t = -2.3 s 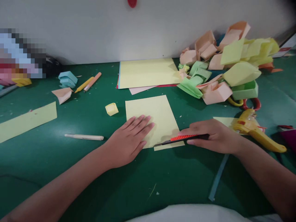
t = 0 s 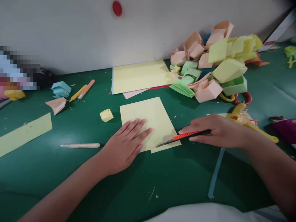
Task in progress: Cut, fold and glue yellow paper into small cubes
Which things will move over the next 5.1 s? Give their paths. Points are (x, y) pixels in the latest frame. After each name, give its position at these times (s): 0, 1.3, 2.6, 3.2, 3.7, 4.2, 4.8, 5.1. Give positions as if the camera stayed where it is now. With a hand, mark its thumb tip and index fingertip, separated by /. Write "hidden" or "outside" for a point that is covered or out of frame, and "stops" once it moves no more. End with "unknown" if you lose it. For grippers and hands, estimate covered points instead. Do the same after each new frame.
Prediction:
orange utility knife: (184, 136) (192, 134) (200, 130) (207, 128) (213, 127) (196, 120) (178, 113) (180, 113)
thin yellow paper strip: (166, 147) (166, 147) (166, 147) (166, 147) (166, 147) (166, 147) (166, 159) (160, 154)
right hand: (192, 140)/(178, 133) (200, 138)/(187, 130) (207, 133)/(194, 127) (213, 132)/(200, 125) (220, 131)/(207, 124) unknown

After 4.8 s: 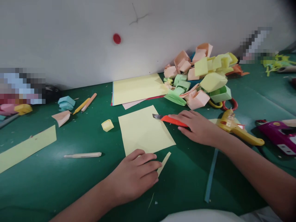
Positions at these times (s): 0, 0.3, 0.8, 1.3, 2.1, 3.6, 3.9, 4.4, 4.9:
thin yellow paper strip: (163, 164) (157, 158) (155, 159) (157, 156) (157, 161) (159, 163) stops
left hand: (158, 176)/(159, 176) (147, 157)/(151, 159) (145, 157)/(151, 158) (146, 157)/(154, 154) (145, 155)/(152, 154) (146, 160)/(155, 161) (153, 165)/(156, 162) (153, 165)/(154, 163) (154, 167)/(154, 167)
right hand: (180, 127)/(170, 116) (169, 154)/(159, 141) (157, 162)/(159, 170) (163, 154)/(158, 155) (159, 165)/(161, 166) (167, 161)/(165, 165) stops

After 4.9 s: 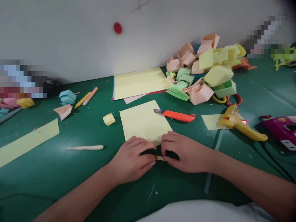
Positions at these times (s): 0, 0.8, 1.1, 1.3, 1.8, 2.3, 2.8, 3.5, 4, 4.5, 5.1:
thin yellow paper strip: (160, 158) (161, 158) (161, 158) (162, 159) (161, 157) (159, 158) (161, 159) (160, 153) (160, 160) (160, 159) (149, 141)
left hand: (154, 160)/(155, 160) (153, 159)/(155, 160) (153, 160)/(155, 160) (153, 160)/(156, 159) (152, 160)/(156, 160) (151, 162)/(154, 158) (155, 161)/(155, 156) (154, 156)/(157, 148) (153, 156)/(161, 154) (153, 158)/(159, 157) (144, 142)/(146, 140)
right hand: (167, 156)/(167, 159) (165, 156)/(167, 159) (168, 157)/(170, 161) (170, 156)/(172, 161) (170, 156)/(172, 161) (168, 157)/(164, 156) (166, 156)/(167, 156) (165, 147)/(162, 148) (160, 154)/(159, 155) (162, 150)/(159, 151) (256, 138)/(260, 121)

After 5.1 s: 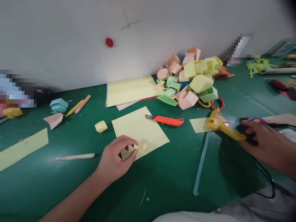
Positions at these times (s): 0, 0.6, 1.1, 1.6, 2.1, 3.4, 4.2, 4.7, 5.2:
thin yellow paper strip: (140, 147) (140, 151) (140, 148) (142, 145) (139, 145) (138, 145) (139, 145) (141, 145) (140, 136)
yellow hot glue gun: (221, 125) (219, 124) (228, 120) (208, 142) (166, 145) (162, 144) (166, 142) (205, 130) (230, 122)
left hand: (135, 149)/(137, 146) (137, 148)/(141, 146) (137, 148)/(140, 148) (136, 147)/(141, 145) (136, 147)/(141, 144) (136, 147)/(141, 144) (135, 147)/(141, 144) (136, 146)/(141, 144) (137, 147)/(139, 134)
right hand: (238, 139)/(240, 123) (230, 134)/(230, 117) (229, 125)/(234, 117) (200, 149)/(198, 145) (172, 151)/(171, 151) (169, 150)/(174, 151) (171, 149)/(175, 149) unknown

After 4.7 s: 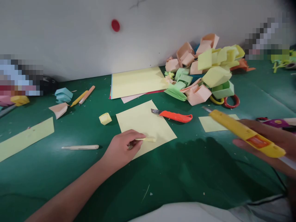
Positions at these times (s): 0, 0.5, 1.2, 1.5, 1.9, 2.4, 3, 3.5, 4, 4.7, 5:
thin yellow paper strip: (146, 139) (145, 130) (147, 130) (146, 130) (146, 131) (146, 131) (144, 134) (142, 135) (142, 138) (162, 159) (157, 159)
yellow hot glue gun: (216, 129) (246, 122) (243, 122) (241, 121) (240, 121) (241, 121) (241, 121) (242, 125) (243, 130) (240, 132) (240, 132)
left hand: (141, 141)/(146, 139) (141, 141)/(144, 128) (142, 142)/(147, 134) (141, 142)/(147, 134) (141, 143)/(146, 133) (142, 143)/(146, 132) (138, 139)/(141, 134) (137, 136)/(139, 132) (137, 139)/(138, 139) (145, 160)/(153, 166) (142, 163)/(149, 166)

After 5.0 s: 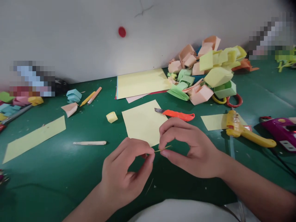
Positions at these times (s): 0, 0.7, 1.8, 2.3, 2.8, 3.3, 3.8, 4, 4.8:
thin yellow paper strip: (160, 150) (156, 156) (158, 155) (158, 155) (159, 156) (156, 152) (156, 152) (155, 152) (155, 149)
left hand: (147, 153)/(153, 155) (147, 155)/(153, 153) (153, 157)/(157, 155) (152, 156)/(158, 157) (155, 159)/(161, 159) (151, 152)/(155, 153) (151, 151)/(152, 152) (154, 154)/(154, 152) (150, 151)/(157, 152)
right hand: (164, 151)/(162, 151) (162, 158)/(161, 158) (160, 155)/(161, 154) (159, 155)/(161, 154) (160, 154)/(162, 154) (157, 152)/(159, 152) (160, 150)/(160, 151) (159, 150)/(161, 150) (160, 147)/(161, 150)

